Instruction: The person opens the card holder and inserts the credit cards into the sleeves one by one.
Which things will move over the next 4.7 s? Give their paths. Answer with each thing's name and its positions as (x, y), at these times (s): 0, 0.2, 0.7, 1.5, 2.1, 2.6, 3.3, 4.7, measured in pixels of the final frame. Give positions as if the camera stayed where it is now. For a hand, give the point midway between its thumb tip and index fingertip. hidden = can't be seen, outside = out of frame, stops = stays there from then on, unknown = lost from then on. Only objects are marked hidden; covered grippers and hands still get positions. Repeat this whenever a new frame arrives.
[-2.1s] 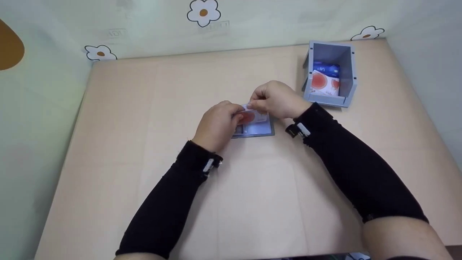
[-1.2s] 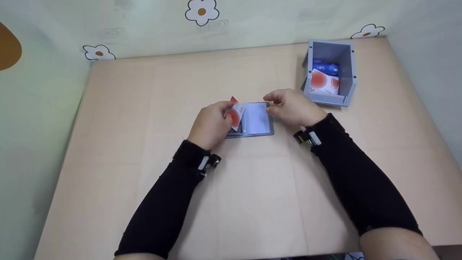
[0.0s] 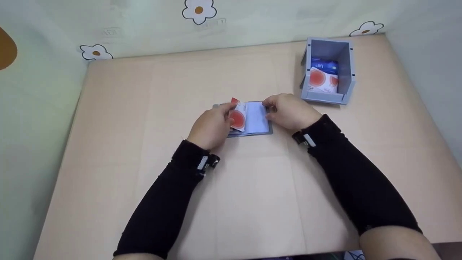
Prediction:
white card with red circles: (238, 116) (241, 116) (243, 116) (251, 117) (253, 116) (254, 115) (248, 107) (233, 118)
left hand: (232, 113) (234, 113) (238, 123) (242, 127) (250, 129) (258, 126) (246, 110) (225, 117)
right hand: (262, 113) (263, 113) (262, 113) (263, 112) (264, 111) (264, 108) (260, 108) (274, 93)

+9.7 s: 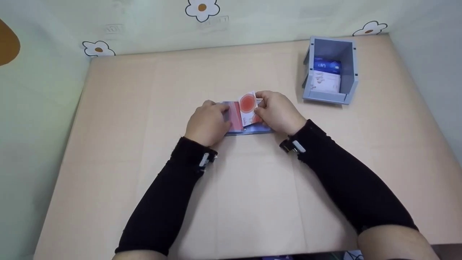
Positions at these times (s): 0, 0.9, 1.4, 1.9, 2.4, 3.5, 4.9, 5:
white card with red circles: (250, 109) (245, 115) (241, 114) (237, 116) (233, 116) (232, 116) hidden hidden
left hand: (227, 117) (228, 116) (227, 116) (225, 116) (223, 116) (222, 110) (244, 108) (246, 109)
right hand: (253, 104) (247, 114) (244, 122) (239, 124) (238, 122) (253, 112) (268, 112) (268, 111)

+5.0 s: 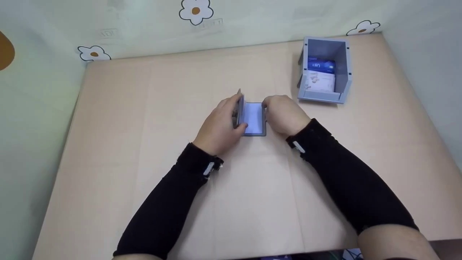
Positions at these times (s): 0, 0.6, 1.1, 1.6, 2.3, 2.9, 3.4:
left hand: (241, 110) (245, 126) (248, 134) stops
right hand: (264, 112) (262, 109) (258, 113) (255, 117) (255, 118) stops

